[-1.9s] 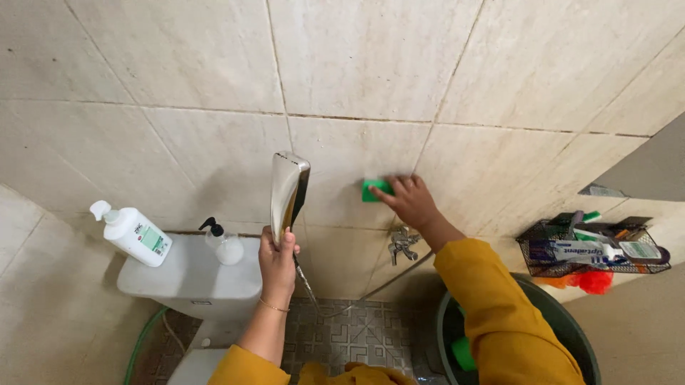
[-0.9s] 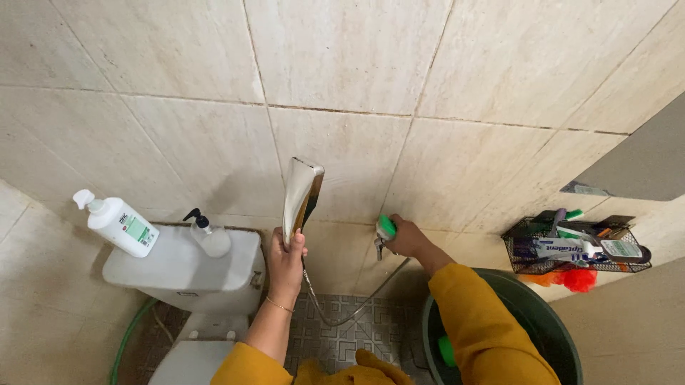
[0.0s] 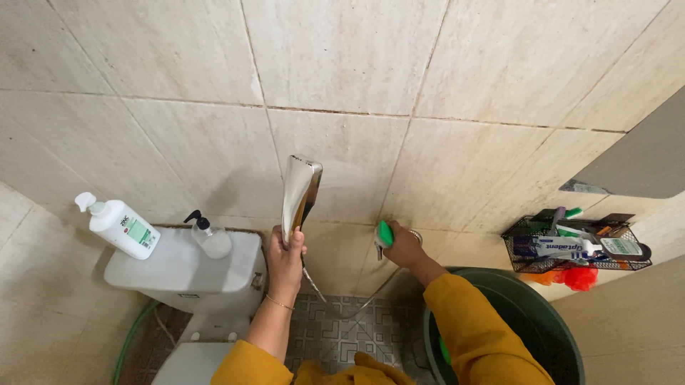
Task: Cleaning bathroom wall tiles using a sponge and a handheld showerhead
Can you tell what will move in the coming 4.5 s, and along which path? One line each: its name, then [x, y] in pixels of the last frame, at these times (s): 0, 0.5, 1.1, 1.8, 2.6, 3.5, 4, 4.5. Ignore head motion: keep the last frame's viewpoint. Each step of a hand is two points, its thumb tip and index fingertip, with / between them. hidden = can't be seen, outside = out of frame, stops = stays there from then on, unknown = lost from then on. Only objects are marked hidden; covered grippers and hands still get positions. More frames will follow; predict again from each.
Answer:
chrome handheld showerhead: [300, 197] [298, 195] [318, 198] [320, 220] [319, 221] [326, 222] [317, 216] [277, 180]
green scrubbing brush: [384, 234] [396, 241] [386, 273] [373, 263] [374, 265] [374, 263] [355, 254] [374, 133]
left hand: [297, 230]/[296, 234] [296, 228]/[294, 233] [312, 233]/[308, 235] [312, 247]/[307, 248] [309, 252]/[304, 253] [315, 253]/[309, 253] [307, 247]/[303, 247] [272, 213]/[276, 219]
right hand: [385, 251]/[386, 227] [387, 233]/[396, 225] [396, 245]/[387, 255] [383, 232]/[376, 238] [387, 235]/[379, 241] [381, 233]/[377, 235] [383, 218]/[382, 236] [316, 123]/[331, 112]

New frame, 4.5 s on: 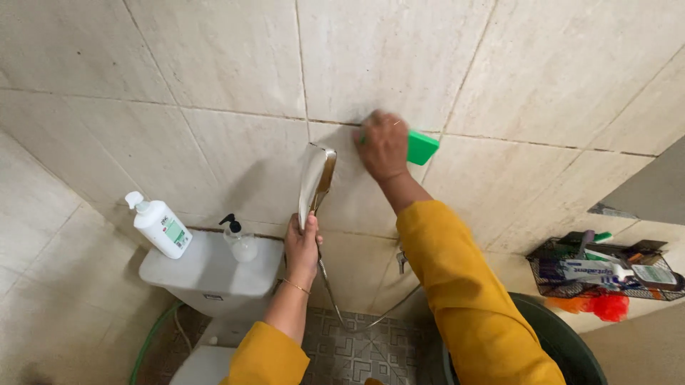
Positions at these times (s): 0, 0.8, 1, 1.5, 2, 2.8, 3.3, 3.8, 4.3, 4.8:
chrome handheld showerhead: [316, 184] [281, 201] [252, 218] [216, 248] [236, 243] [224, 235] [240, 183] [228, 142] [259, 175] [299, 180]
green scrubbing brush: [409, 144] [334, 153] [323, 183] [300, 180] [291, 138] [281, 110] [266, 152] [269, 164] [311, 97] [335, 152]
left hand: [309, 215]/[312, 221] [273, 228]/[276, 234] [247, 246]/[251, 253] [219, 275]/[222, 282] [252, 276]/[246, 283] [260, 276]/[236, 283] [266, 230]/[250, 233] [253, 189]/[242, 194] [275, 214]/[274, 217] [305, 215]/[304, 218]
right hand: [355, 133]/[370, 123] [335, 169]/[315, 156] [324, 197]/[304, 188] [307, 195]/[287, 187] [296, 159]/[275, 147] [285, 132]/[265, 118] [283, 170]/[261, 160] [285, 180]/[265, 170] [329, 123]/[307, 106] [359, 169]/[336, 157]

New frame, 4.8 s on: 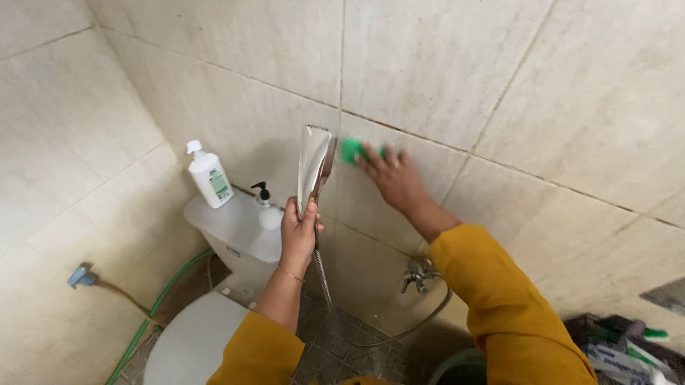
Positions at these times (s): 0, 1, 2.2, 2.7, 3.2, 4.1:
chrome handheld showerhead: [315, 167] [369, 165] [233, 195] [189, 211] [179, 225] [167, 219]
green scrubbing brush: [361, 152] [427, 143] [320, 150] [309, 205] [258, 246] [210, 224]
left hand: [309, 201]/[310, 204] [356, 197]/[356, 199] [237, 223]/[242, 229] [190, 236]/[198, 245] [183, 245]/[190, 251] [171, 236]/[178, 244]
right hand: [380, 175]/[359, 157] [435, 173]/[421, 154] [336, 167]/[321, 156] [316, 216]/[308, 205] [267, 263]/[260, 244] [220, 237]/[213, 222]

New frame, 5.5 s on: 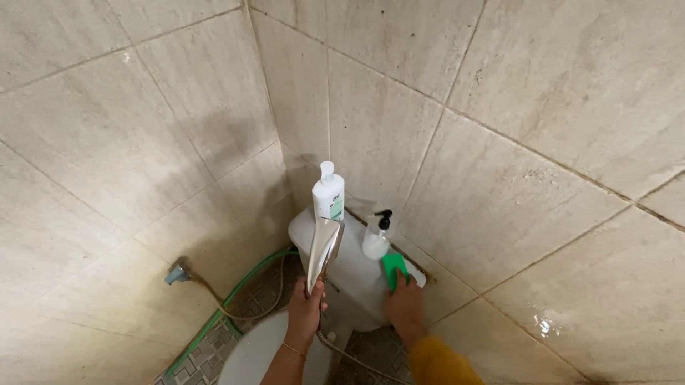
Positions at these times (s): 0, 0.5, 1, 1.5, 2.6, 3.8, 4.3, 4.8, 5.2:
chrome handheld showerhead: [323, 251] [331, 248] [359, 225] [411, 176] [455, 227] outside outside outside outside
green scrubbing brush: [395, 269] [390, 254] [375, 262] [456, 154] [478, 287] outside outside outside outside
clear soap bottle with black pump: [377, 241] [361, 220] hidden hidden [356, 220] stops
left hand: [320, 279]/[322, 283] [327, 276]/[329, 277] [351, 256]/[351, 258] [393, 217]/[392, 218] [442, 265]/[438, 268] outside outside outside outside
right hand: [390, 289]/[400, 268] [387, 273]/[395, 252] [388, 280]/[377, 263] [453, 184]/[448, 177] [495, 304]/[483, 292] outside outside outside outside

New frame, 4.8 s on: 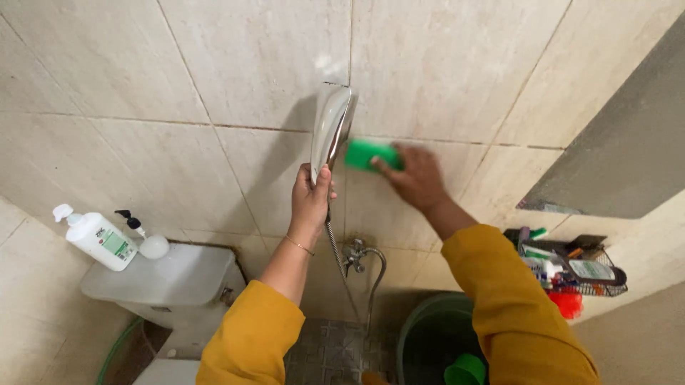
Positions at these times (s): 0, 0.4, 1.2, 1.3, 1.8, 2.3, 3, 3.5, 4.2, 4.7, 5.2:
chrome handheld showerhead: [332, 129] [345, 151] [410, 186] [416, 186] [420, 197] [396, 222] [394, 228] [395, 232] [413, 227] [421, 224] [436, 216]
green scrubbing brush: [375, 156] [397, 168] [440, 198] [455, 178] [425, 236] [415, 221] [410, 224] [411, 248] [435, 232] [442, 243] [495, 195]
left hand: [323, 166]/[323, 172] [335, 188]/[334, 192] [404, 219]/[398, 221] [412, 219]/[405, 222] [420, 229]/[409, 233] [398, 249]/[389, 254] [396, 254]/[387, 260] [392, 259]/[382, 265] [412, 257]/[402, 259] [420, 253]/[409, 258] [435, 246]/[422, 249]
right hand: [387, 162]/[378, 158] [410, 177]/[399, 173] [454, 206]/[445, 199] [456, 191]/[452, 180] [437, 240]/[430, 237] [413, 227]/[408, 224] [416, 230]/[408, 228] [420, 246]/[415, 246] [441, 232]/[448, 236] [453, 240]/[461, 246] [468, 209]/[493, 213]

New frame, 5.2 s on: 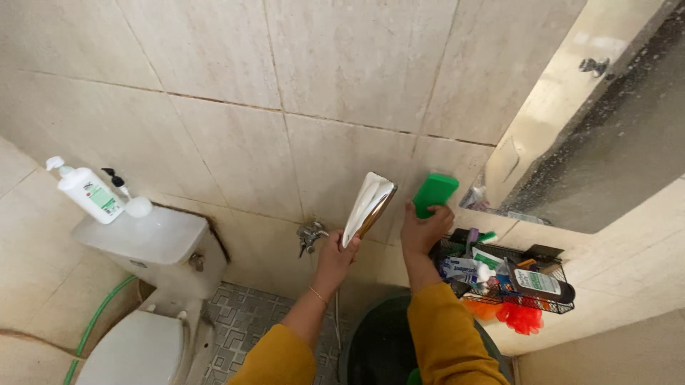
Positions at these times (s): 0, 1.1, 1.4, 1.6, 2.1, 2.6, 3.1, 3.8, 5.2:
chrome handheld showerhead: [367, 207] [370, 199] [362, 197] [361, 195] [351, 191] [360, 194] [389, 190] [381, 199] [381, 205]
green scrubbing brush: [435, 195] [427, 217] [443, 189] [432, 199] [375, 201] [386, 204] [434, 192] [422, 215] [428, 209]
left hand: [358, 236]/[352, 239] [361, 225]/[354, 230] [352, 221]/[345, 225] [349, 218]/[343, 221] [336, 213]/[331, 216] [343, 217]/[339, 219] [374, 214]/[367, 214] [371, 224]/[362, 224] [370, 229]/[360, 229]
right hand: [408, 205]/[429, 212] [404, 219]/[416, 229] [412, 192]/[428, 203] [406, 197]/[418, 207] [356, 211]/[368, 214] [368, 213]/[380, 217] [411, 199]/[426, 205] [398, 215]/[410, 224] [437, 204]/[430, 202]

